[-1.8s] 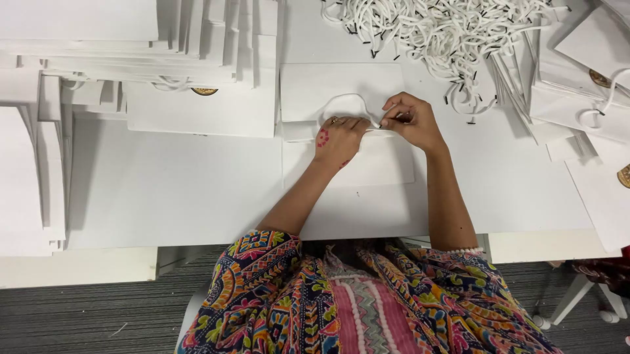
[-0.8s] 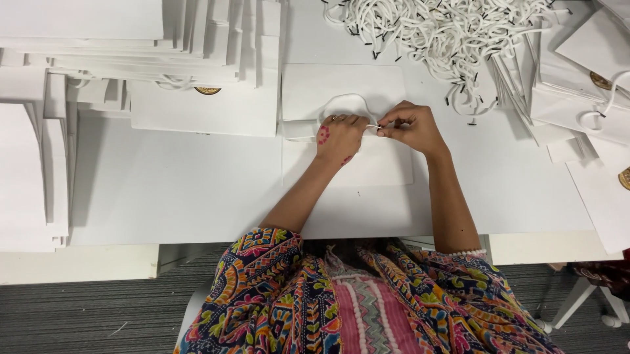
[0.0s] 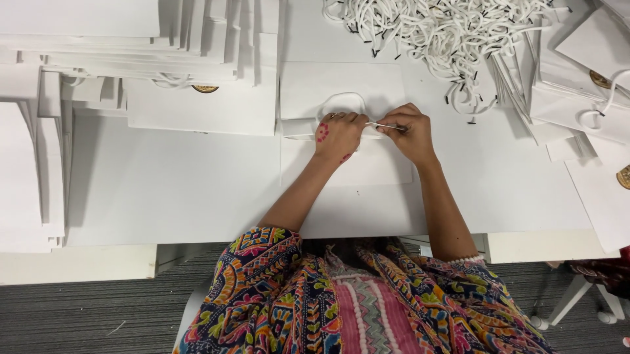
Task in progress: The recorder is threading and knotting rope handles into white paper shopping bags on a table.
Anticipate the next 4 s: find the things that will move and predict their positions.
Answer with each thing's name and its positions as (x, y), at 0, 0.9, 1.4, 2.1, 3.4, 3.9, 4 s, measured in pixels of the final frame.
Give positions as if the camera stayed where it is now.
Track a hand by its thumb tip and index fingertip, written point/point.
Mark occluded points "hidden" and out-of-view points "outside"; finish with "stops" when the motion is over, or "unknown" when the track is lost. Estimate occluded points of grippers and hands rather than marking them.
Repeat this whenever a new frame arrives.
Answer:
white paper bag with logo: (345, 127) (345, 128) (345, 126) (345, 126) (356, 127) (381, 77) (374, 75)
white rope handle: (346, 93) (346, 98) (348, 96) (363, 96) hidden hidden hidden
left hand: (364, 124)/(362, 122) (362, 123)/(360, 122) (357, 123)/(359, 122) (355, 124)/(360, 121) (326, 110)/(314, 86) (322, 98)/(267, 89) (345, 111)/(309, 90)
right hand: (378, 128)/(379, 121) (378, 128)/(380, 124) (373, 117)/(383, 124) (391, 89)/(387, 94) (403, 95)/(425, 77) (444, 90)/(464, 83) (440, 93)/(457, 86)

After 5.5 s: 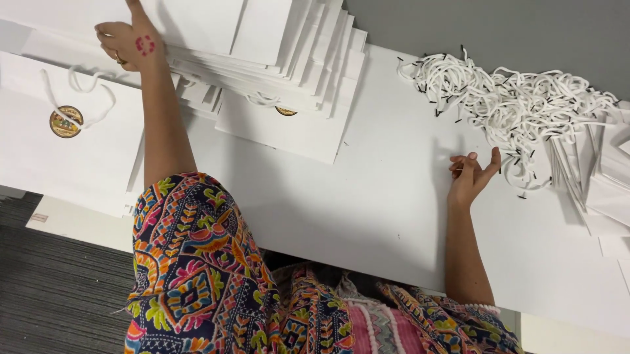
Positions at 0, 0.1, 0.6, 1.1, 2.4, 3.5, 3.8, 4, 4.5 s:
white paper bag with logo: (177, 22) (177, 22) (229, 7) stops
white paper bag with logo: outside outside outside outside outside (422, 177) (401, 184) (405, 182) (407, 181)
left hand: outside/(92, 27) outside/(93, 27) (302, 27)/outside (456, 192)/(454, 168) (451, 207)/(453, 187) (406, 159)/(402, 130) (390, 182)/(379, 139) (394, 180)/(380, 140) (394, 177)/(384, 143)
right hand: (473, 151)/(494, 146) (472, 152)/(493, 147) (465, 152)/(490, 146) (471, 154)/(489, 145) outside (480, 179)/(474, 165) (452, 177)/(453, 161) (460, 172)/(476, 173) (435, 113)/(434, 104)

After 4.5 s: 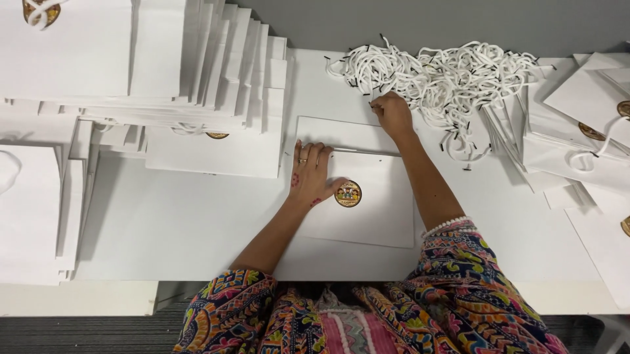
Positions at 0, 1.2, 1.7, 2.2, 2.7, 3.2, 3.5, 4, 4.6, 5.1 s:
white rope handle: hidden (379, 103) (328, 214) (345, 192) stops
left hand: (346, 180)/(330, 149) (343, 177)/(326, 148) (337, 176)/(323, 148) (321, 176)/(325, 151) (321, 175)/(326, 153) (320, 176)/(325, 155) (320, 176)/(326, 155) (325, 170)/(325, 156) (325, 170)/(326, 158) (332, 168)/(327, 164)
right hand: (375, 111)/(372, 103) (378, 123)/(382, 118) (323, 214)/(325, 215) (341, 163)/(341, 160) (339, 167)/(341, 163) (337, 166)/(336, 162) (335, 164)/(338, 164) (334, 164)/(339, 167) (329, 162)/(340, 160) (337, 171)/(339, 156)

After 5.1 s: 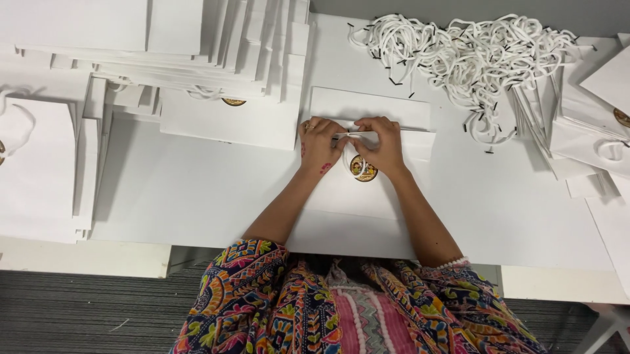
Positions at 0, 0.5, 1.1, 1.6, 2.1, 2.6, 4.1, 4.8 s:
white rope handle: (354, 165) (356, 165) (357, 165) (355, 168) (356, 164) (342, 152) (385, 160) (379, 168)
left hand: (348, 139)/(343, 134) (348, 136)/(341, 136) (345, 134)/(343, 133) (341, 132)/(344, 127) (331, 131)/(342, 122) (326, 136)/(342, 123) (382, 146)/(379, 135) (382, 145)/(378, 136)
right hand: (352, 142)/(357, 126) (347, 128)/(351, 133) (357, 120)/(365, 121) (352, 152)/(355, 150) (369, 135)/(374, 125) (339, 160)/(342, 157) (405, 137)/(406, 134) (391, 143)/(395, 142)

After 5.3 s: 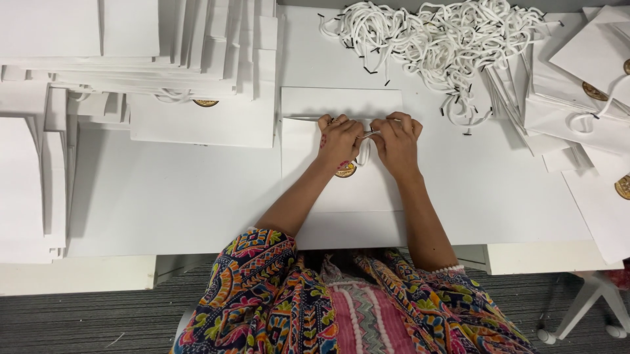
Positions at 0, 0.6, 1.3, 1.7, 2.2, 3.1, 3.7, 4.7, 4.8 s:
white rope handle: (362, 155) (361, 156) (356, 159) (357, 161) (351, 168) stops
white rope handle: hidden hidden hidden hidden hidden (458, 69) (390, 105) (392, 95) (393, 95)
left hand: (360, 133)/(356, 138) (359, 132)/(356, 137) (360, 133)/(357, 137) (359, 135)/(357, 135) (363, 136)/(357, 135) (362, 133)/(366, 131) (368, 144)/(375, 142) (335, 137)/(330, 120) (344, 144)/(332, 131)
right hand: (370, 133)/(375, 126) (368, 136)/(377, 127) (372, 147)/(377, 145) (379, 154)/(383, 153) (401, 95)/(406, 95) (476, 59)/(472, 57) (385, 103)/(383, 105) (381, 94)/(384, 92) (383, 94)/(385, 92)

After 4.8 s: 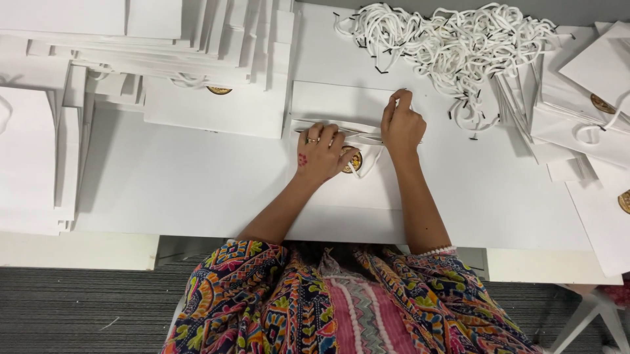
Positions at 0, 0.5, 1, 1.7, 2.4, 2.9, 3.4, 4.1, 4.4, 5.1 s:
white rope handle: (404, 102) (400, 101) (400, 102) (387, 107) (384, 114) (384, 114) (383, 117) (383, 117) (382, 117) (390, 116)
left hand: (352, 147)/(341, 134) (351, 141)/(339, 140) (331, 135)/(314, 118) (321, 145)/(328, 144) (322, 143)/(329, 140) (326, 140)/(327, 135) stops
right hand: (393, 100)/(396, 99) (398, 102)/(403, 98) (397, 106)/(402, 103) (348, 135)/(347, 134) (348, 137)/(340, 136) (344, 135)/(343, 133) (338, 151)/(340, 137) (348, 144)/(347, 134) (347, 145)/(342, 137) (356, 134)/(358, 135)

